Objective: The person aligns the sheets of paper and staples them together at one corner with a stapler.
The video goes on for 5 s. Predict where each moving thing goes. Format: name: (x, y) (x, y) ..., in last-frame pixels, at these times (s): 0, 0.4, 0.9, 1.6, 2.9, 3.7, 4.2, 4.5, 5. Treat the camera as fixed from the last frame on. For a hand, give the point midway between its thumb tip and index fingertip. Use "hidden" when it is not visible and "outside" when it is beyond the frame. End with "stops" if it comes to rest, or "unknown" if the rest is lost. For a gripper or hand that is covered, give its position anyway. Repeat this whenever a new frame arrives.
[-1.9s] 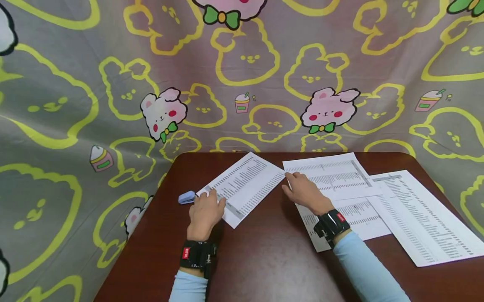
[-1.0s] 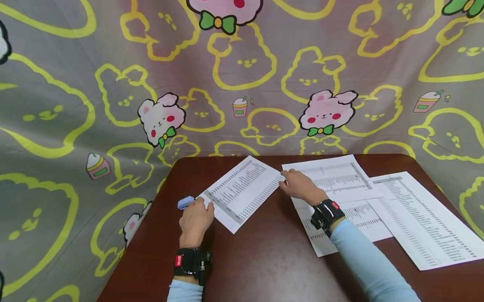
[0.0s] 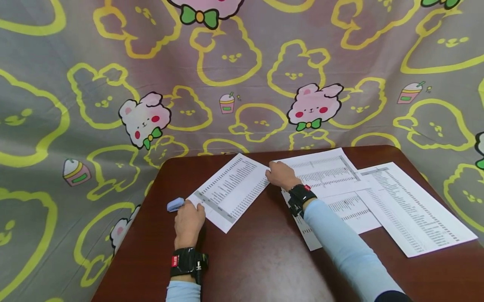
printed paper sheet: (231, 190) (231, 190) (231, 190) (231, 190) (231, 191) (233, 185) (234, 179) (235, 179) (236, 175)
left hand: (187, 203) (187, 205) (190, 208) (192, 210) (194, 209) (195, 211) (203, 203) (201, 202) (197, 197)
right hand: (258, 169) (260, 169) (263, 167) (262, 168) (262, 170) (261, 167) (265, 163) stops

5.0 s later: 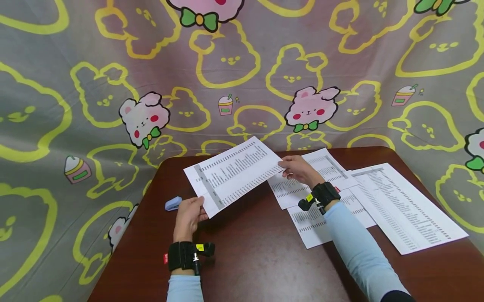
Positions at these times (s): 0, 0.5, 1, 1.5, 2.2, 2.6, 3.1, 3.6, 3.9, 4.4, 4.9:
printed paper sheet: (234, 174) (237, 175) (246, 182) (254, 190) (259, 180) (252, 182) (254, 183) (258, 181) (258, 186) (259, 197) (264, 208)
left hand: (196, 196) (192, 196) (194, 198) (199, 201) (202, 201) (192, 189) (190, 179) (194, 172) (195, 169) (199, 168) (208, 168)
right hand: (267, 164) (268, 168) (270, 163) (273, 157) (283, 155) (284, 159) (289, 169) (295, 175) (295, 186) (297, 207) (301, 231)

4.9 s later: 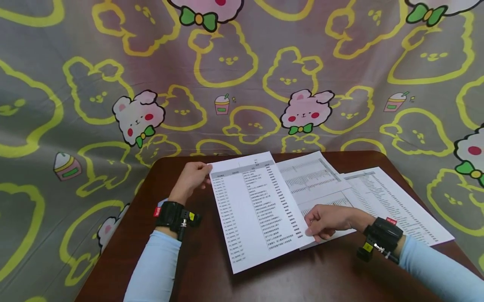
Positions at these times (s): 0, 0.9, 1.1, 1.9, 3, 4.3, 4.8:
printed paper sheet: (259, 208) (267, 217) (271, 220) (276, 233) (279, 240) stops
left hand: (203, 168) (218, 171) (223, 172) (230, 187) (235, 193) (231, 165) (236, 163)
right hand: (296, 232) (304, 257) (307, 260) (311, 271) (315, 276) (288, 205) (290, 190)

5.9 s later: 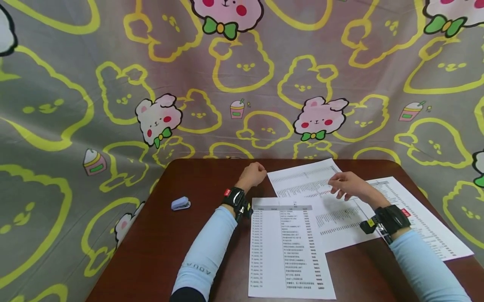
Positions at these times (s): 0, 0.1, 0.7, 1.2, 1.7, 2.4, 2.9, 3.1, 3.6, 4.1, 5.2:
left hand: (253, 170) (252, 170) (252, 170) (253, 168) (252, 169) (254, 171) (254, 174) (255, 175) (257, 175) (260, 171) (265, 170)
right hand: (315, 182) (318, 180) (333, 179) (340, 182) (344, 185) (344, 187) (345, 190) stops

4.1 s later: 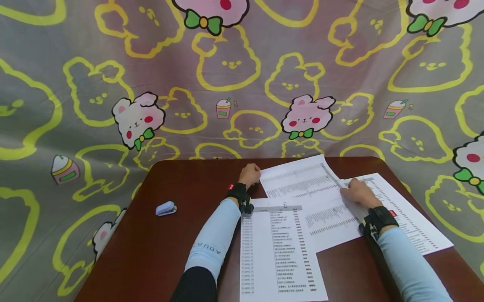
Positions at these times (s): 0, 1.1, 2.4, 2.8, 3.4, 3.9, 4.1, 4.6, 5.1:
printed paper sheet: (302, 179) (304, 178) (312, 156) (314, 150) (311, 147) (308, 169) (305, 172) (296, 186) (291, 200)
left hand: (249, 172) (253, 170) (253, 159) (251, 160) (246, 168) (241, 182) (238, 188) (233, 205) (229, 223)
right hand: (332, 189) (331, 190) (342, 161) (348, 145) (347, 131) (334, 135) (330, 137) (315, 149) (305, 160)

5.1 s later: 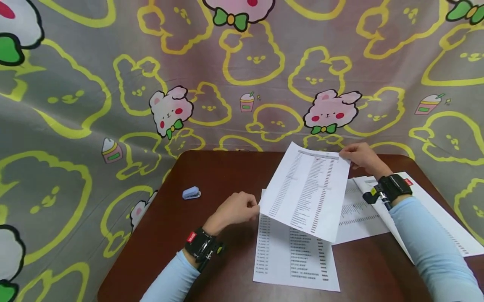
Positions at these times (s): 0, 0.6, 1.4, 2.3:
printed paper sheet: (308, 191) (302, 213) (295, 234) (295, 237)
left hand: (248, 209) (247, 235) (244, 256) (244, 237)
right hand: (325, 155) (311, 171) (300, 181) (297, 189)

